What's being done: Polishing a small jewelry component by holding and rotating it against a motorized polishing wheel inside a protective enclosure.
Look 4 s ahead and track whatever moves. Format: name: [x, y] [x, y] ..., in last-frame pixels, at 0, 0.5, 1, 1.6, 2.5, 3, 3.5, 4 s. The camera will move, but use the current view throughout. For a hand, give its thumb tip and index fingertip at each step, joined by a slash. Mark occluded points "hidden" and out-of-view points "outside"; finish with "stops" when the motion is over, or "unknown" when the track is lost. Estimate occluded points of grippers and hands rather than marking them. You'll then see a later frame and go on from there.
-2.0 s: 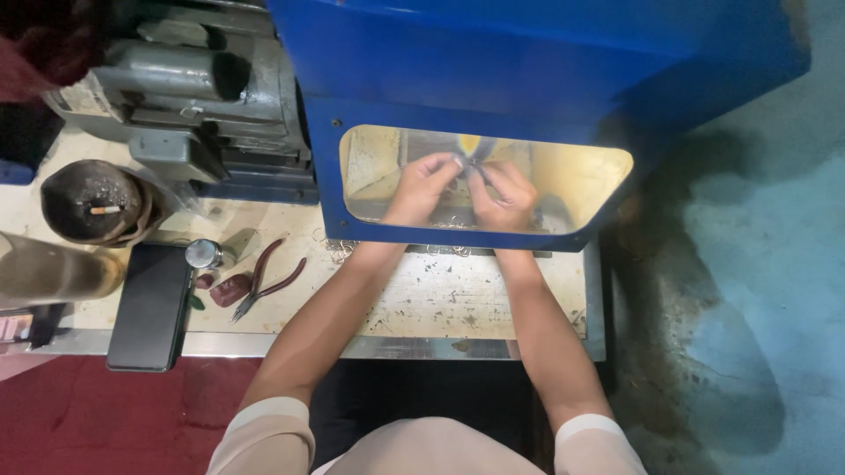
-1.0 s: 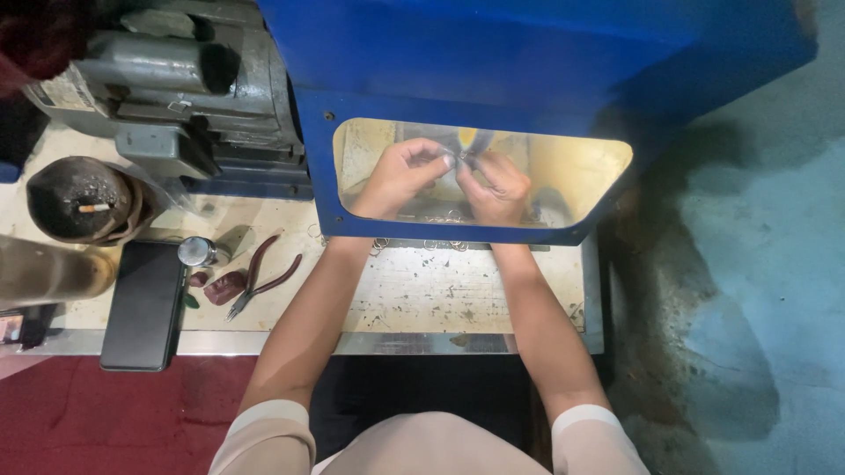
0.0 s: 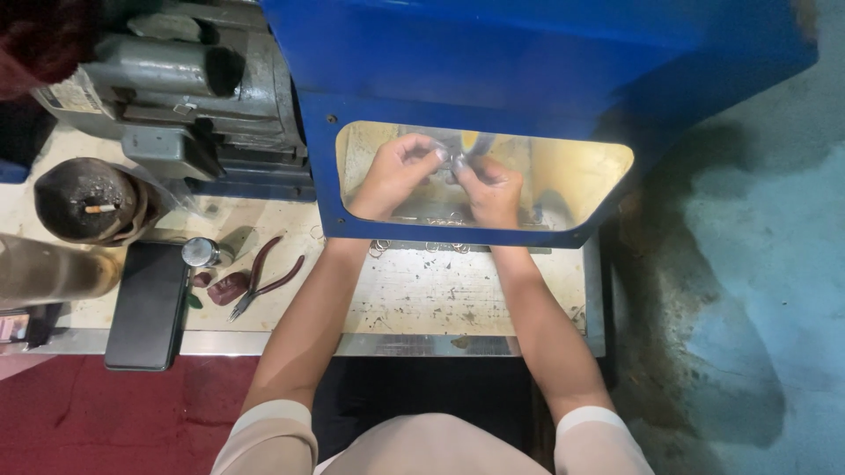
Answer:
small silver ring: [449, 157] [458, 159] [454, 153] [457, 152] [463, 158] [404, 125] hidden hidden
small dark gray stick: hidden hidden hidden hidden hidden [435, 204] [431, 203] [428, 184]
left hand: [448, 152]/[445, 144] [458, 160]/[460, 152] [451, 155]/[451, 143] [462, 155]/[464, 146] [466, 157]/[465, 149] [402, 121]/[408, 127] [393, 176]/[399, 167] [171, 326]/[126, 308]
right hand: [447, 162]/[449, 166] [458, 164]/[455, 167] [457, 161]/[456, 160] [459, 153]/[460, 154] [460, 161]/[464, 168] [415, 200]/[416, 202] [411, 212]/[409, 202] [427, 188]/[412, 184]

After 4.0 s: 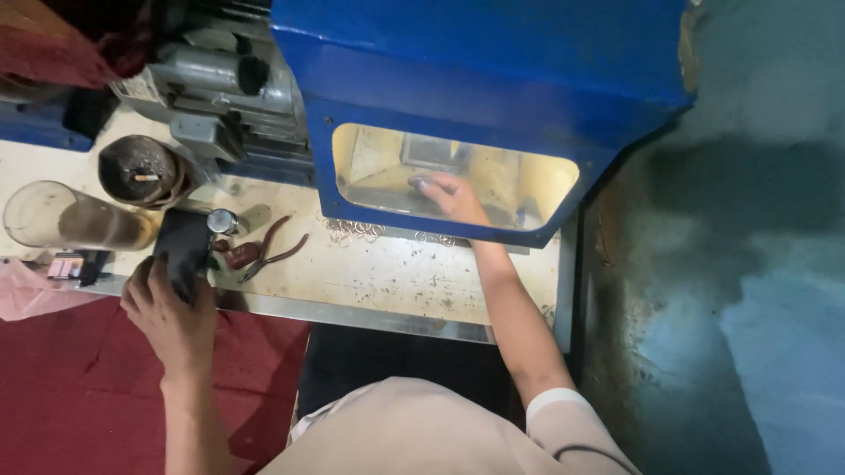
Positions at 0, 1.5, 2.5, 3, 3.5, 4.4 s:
small dark gray stick: [422, 181] [421, 181] [421, 180] [419, 180] [418, 187] [455, 161]
left hand: [195, 278]/[161, 258] [192, 271]/[131, 260] [200, 264]/[136, 247] [205, 263]/[140, 252] [202, 273]/[182, 263] [418, 241]/[415, 237]
right hand: [420, 184]/[409, 180] [416, 184]/[407, 181] [416, 184]/[408, 181] [416, 184]/[407, 182] [408, 193]/[401, 187] [447, 170]/[474, 140]

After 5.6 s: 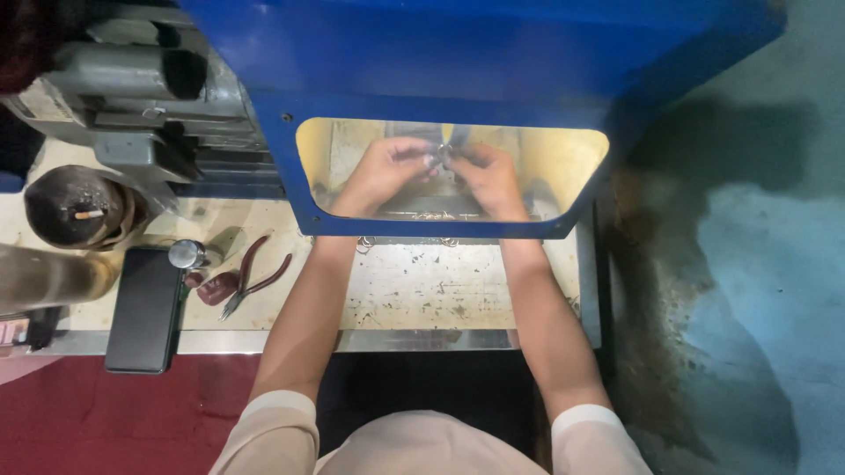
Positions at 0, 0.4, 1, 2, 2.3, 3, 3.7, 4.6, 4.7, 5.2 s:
left hand: [439, 159]/[437, 142] [448, 145]/[448, 142] [435, 142]/[435, 136] [435, 142]/[441, 141] [438, 141]/[439, 137] [438, 146]/[440, 139] [437, 152]/[440, 147] [442, 144]/[445, 137] [435, 151]/[439, 147] [436, 143]/[439, 137]

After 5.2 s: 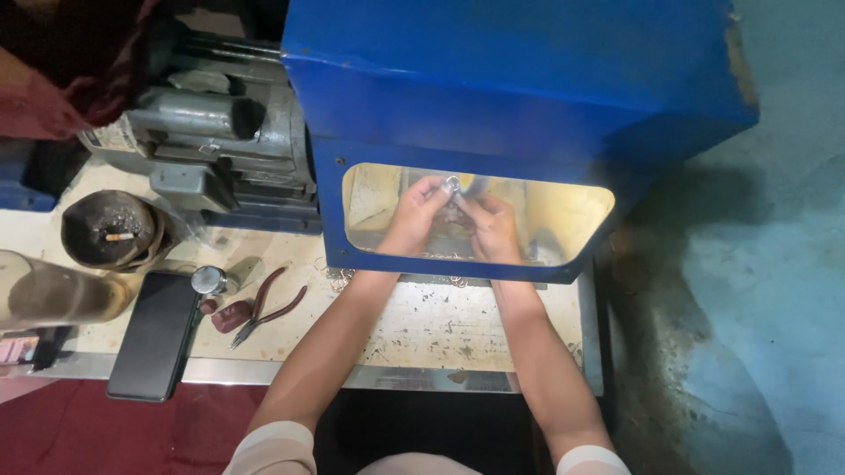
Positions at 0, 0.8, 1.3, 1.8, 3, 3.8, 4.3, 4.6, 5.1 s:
small silver ring: [452, 186] [452, 194] [457, 197] [456, 191] [454, 191] [463, 204] stops
left hand: [452, 187]/[455, 182] [453, 193]/[445, 182] [462, 193]/[462, 184] [458, 189]/[460, 182] [457, 191]/[457, 184] [465, 202]/[463, 193] [458, 197]/[462, 192] [457, 197]/[461, 194] [464, 199]/[468, 194]
right hand: [451, 196]/[455, 194] [446, 205]/[449, 204] [459, 202]/[463, 202] [455, 191]/[458, 194] [463, 194]/[467, 193] [466, 209]/[469, 206] [457, 209]/[463, 202] [457, 207]/[461, 206] [466, 205]/[468, 210]

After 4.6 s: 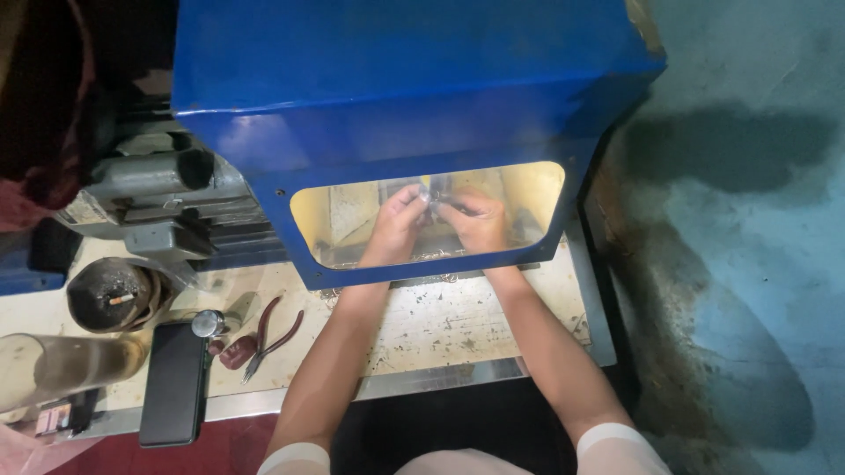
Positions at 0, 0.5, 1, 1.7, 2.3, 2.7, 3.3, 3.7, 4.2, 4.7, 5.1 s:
left hand: [429, 196]/[434, 191] [434, 196]/[438, 191] [434, 203]/[431, 193] [435, 197]/[435, 186] [429, 193]/[433, 187] [426, 209]/[425, 202] [425, 196]/[426, 190] [425, 220]/[426, 211] [429, 221]/[428, 214] [420, 196]/[426, 191] [420, 196]/[426, 192]

